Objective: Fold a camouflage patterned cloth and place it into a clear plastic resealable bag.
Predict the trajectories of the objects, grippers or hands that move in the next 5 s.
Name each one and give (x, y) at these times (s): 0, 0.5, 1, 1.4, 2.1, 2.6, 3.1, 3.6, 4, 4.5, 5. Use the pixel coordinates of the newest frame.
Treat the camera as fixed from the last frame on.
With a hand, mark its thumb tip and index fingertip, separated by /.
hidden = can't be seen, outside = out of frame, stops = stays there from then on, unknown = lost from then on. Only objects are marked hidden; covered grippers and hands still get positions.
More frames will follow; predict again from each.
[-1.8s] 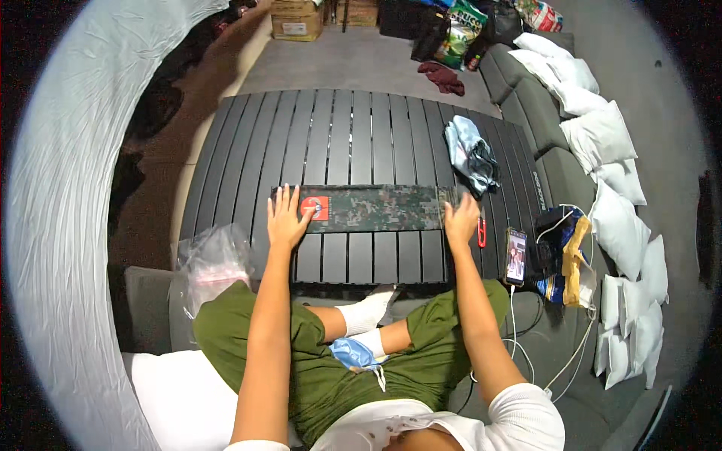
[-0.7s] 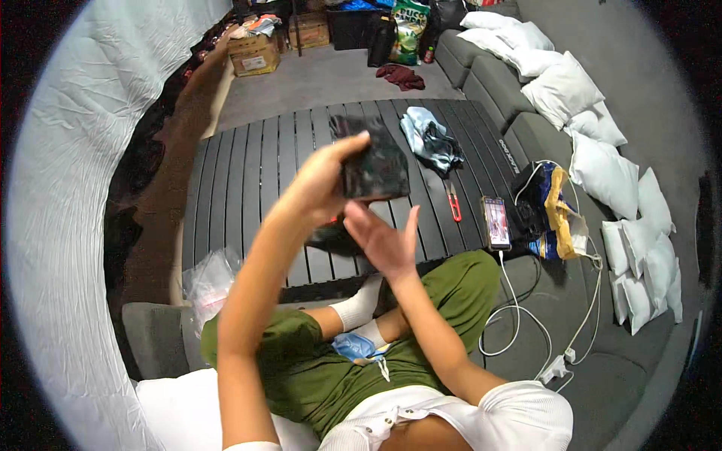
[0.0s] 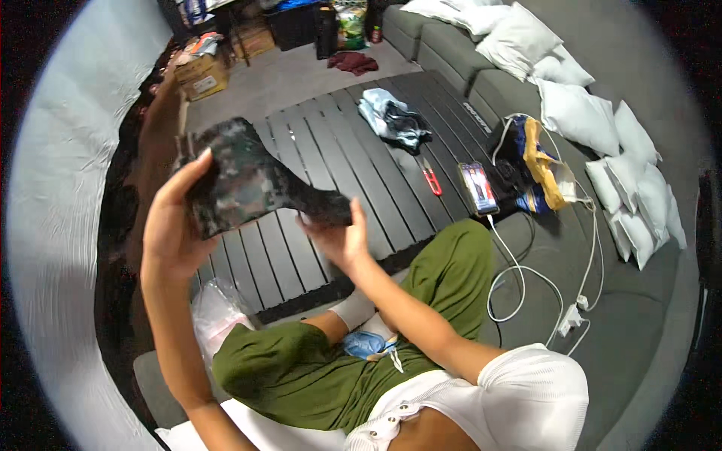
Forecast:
camouflage cloth: (271, 186) (311, 170) (320, 213) (327, 215) (327, 214) (326, 216) stops
left hand: (207, 155)/(232, 150) (213, 178)/(232, 176) (241, 241)/(248, 243) (247, 236)/(243, 250) (245, 230)/(244, 230) (247, 230)/(246, 239) (246, 233)/(243, 243) (245, 233)/(240, 243) (248, 237)/(245, 244) (245, 237)/(242, 241) (255, 239)/(249, 228)
right hand: (359, 196)/(326, 194) (398, 154)/(388, 148) (397, 179)/(387, 175) (417, 179)/(422, 174) (403, 168)/(407, 162) (403, 171)/(407, 158) (399, 169)/(401, 163) (405, 164)/(406, 165) (404, 169)/(408, 165) (402, 169)/(402, 159) (402, 172)/(402, 166)

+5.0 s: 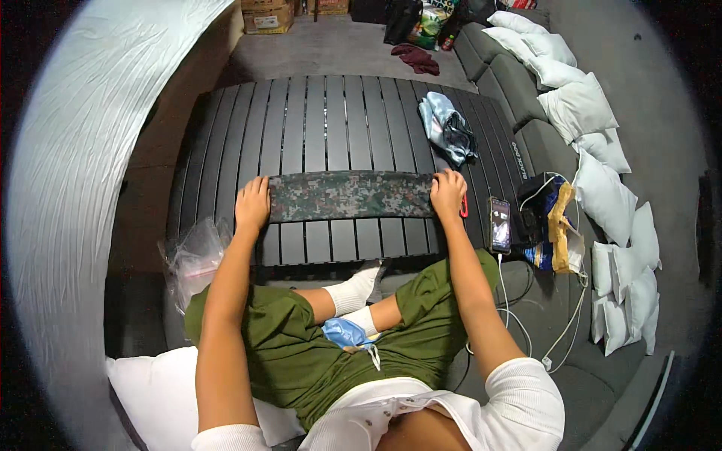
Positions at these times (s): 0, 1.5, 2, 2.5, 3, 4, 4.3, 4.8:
camouflage cloth: (351, 195) (359, 195) (359, 195) (363, 204) (329, 210) (313, 208) (309, 209) (332, 209)
red thread snips: (465, 204) (457, 190) (463, 195) stops
left hand: (269, 190)/(267, 177) (385, 180)/(380, 175) (297, 195)/(286, 180) (294, 197)/(279, 186) (369, 178)/(378, 182) (267, 188)/(261, 186) (253, 181)/(250, 175) (328, 194)/(320, 174)
right hand: (436, 180)/(439, 175) (453, 188)/(460, 184) (425, 187)/(436, 175) (431, 200)/(447, 199) (398, 196)/(409, 191) (383, 245)/(383, 233) (346, 215)/(342, 196) (355, 240)/(366, 213)

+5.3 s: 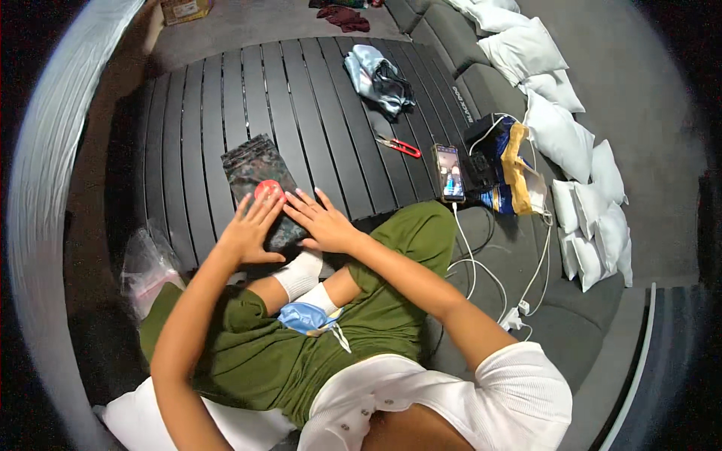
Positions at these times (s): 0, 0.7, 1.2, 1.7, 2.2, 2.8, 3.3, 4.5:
camouflage cloth: (265, 188) (268, 189) (263, 190) (260, 185) (259, 184) (280, 192) (278, 182) (278, 182)
left hand: (282, 261)/(281, 198) (262, 239)/(288, 210) (249, 184)/(252, 201) (234, 173)/(239, 189) (258, 218)/(252, 193) (250, 172)/(251, 177) (263, 194)/(253, 205) (185, 162)/(185, 155)
right hand: (303, 245)/(286, 205) (313, 233)/(299, 214) (273, 160)/(285, 165) (266, 153)/(287, 164) (296, 200)/(282, 186) (303, 162)/(299, 144) (311, 186)/(321, 192) (321, 182)/(316, 162)

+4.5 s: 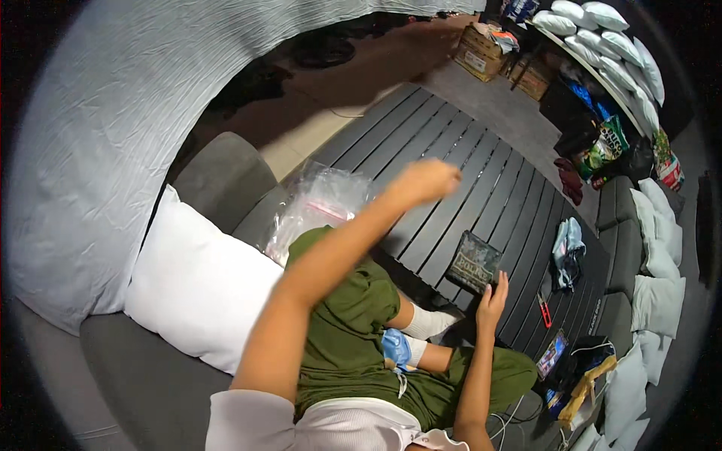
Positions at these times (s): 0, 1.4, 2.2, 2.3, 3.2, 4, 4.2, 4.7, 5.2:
clear plastic resealable bag: hidden (331, 199) (416, 185) (433, 203) (471, 253) (462, 289) (455, 288) (491, 278) (493, 283)
left hand: (449, 187)/(448, 182) (342, 172)/(347, 172) (433, 149)/(434, 157) (460, 173)/(458, 183) (480, 234)/(491, 218) (485, 254)/(491, 260) (484, 255)/(489, 260) (483, 283)/(497, 272) (484, 285)/(502, 275)
right hand: (490, 285)/(499, 271) (422, 250)/(421, 243) (454, 246)/(457, 233) (462, 239)/(470, 222) (478, 266)/(481, 264) (461, 285)/(474, 276) (459, 284)/(469, 281) (448, 298)/(457, 287) (446, 298)/(456, 287)

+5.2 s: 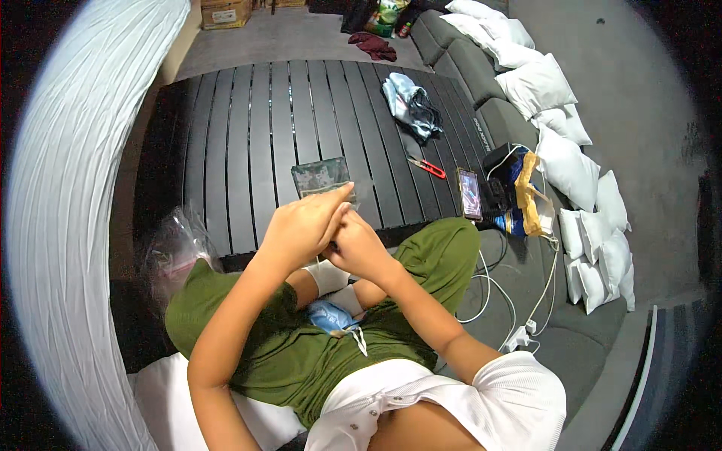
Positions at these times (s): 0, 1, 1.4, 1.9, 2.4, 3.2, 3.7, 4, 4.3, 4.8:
camouflage cloth: (323, 180) (323, 180) (323, 180) (323, 180) (323, 180) (329, 177) (335, 213) (341, 216) (349, 223) (351, 217)
clear plastic resealable bag: (353, 196) (317, 199) (327, 198) (305, 190) (249, 132) (306, 156) (268, 183) (262, 153) (307, 175) (310, 180)
left hand: (343, 209)/(351, 185) (369, 244)/(376, 222) (362, 255)/(386, 243) (276, 180)/(285, 163) (261, 148)/(248, 127) (296, 158)/(285, 152) (243, 157)/(237, 161) (247, 146)/(256, 131) (293, 184)/(300, 167) (309, 203)/(318, 183)
right hand: (326, 245)/(325, 228) (319, 231)/(313, 195) (318, 225)/(317, 184) (322, 229)/(312, 210) (363, 207)/(358, 207) (329, 181)/(332, 187) (354, 207)/(345, 201) (357, 212)/(348, 210) (362, 219)/(359, 220) (364, 204)/(349, 205)

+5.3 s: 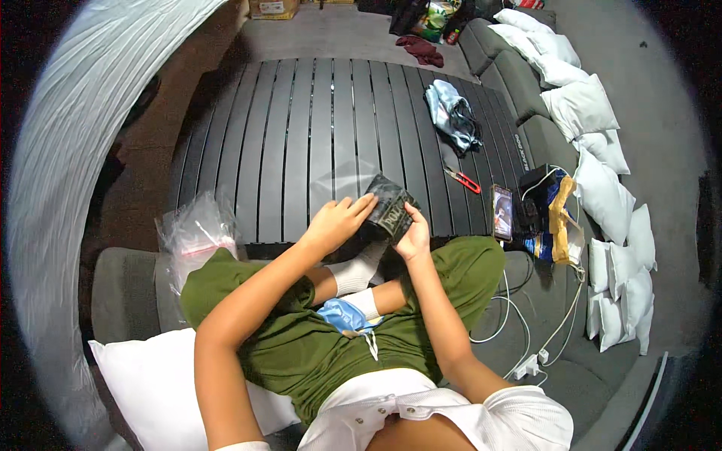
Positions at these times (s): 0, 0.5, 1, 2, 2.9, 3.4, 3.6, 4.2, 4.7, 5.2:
camouflage cloth: (388, 207) (383, 212) (381, 210) (390, 197) (347, 189) (300, 199) (298, 211) (316, 271) (346, 269) (389, 261)
clear plastic resealable bag: (344, 189) (350, 184) (355, 186) (367, 192) (357, 201) (345, 218) (341, 227) (349, 284) (352, 286) (381, 260)
left hand: (353, 220)/(374, 197) (342, 221)/(371, 192) (340, 208)/(361, 188) (360, 223)/(377, 202) (328, 183)/(346, 181) (327, 235)/(332, 217) (317, 253)/(333, 233) (325, 293)/(334, 253) (320, 283)/(306, 249) (328, 298)/(328, 255)
right hand: (407, 204)/(388, 197) (399, 210)/(384, 201) (405, 211)/(392, 197) (380, 208)/(375, 203) (375, 223)/(360, 211) (362, 239)/(350, 226) (367, 251)/(355, 237) (387, 262)/(391, 214) (396, 283)/(387, 249) (409, 262)/(398, 240)

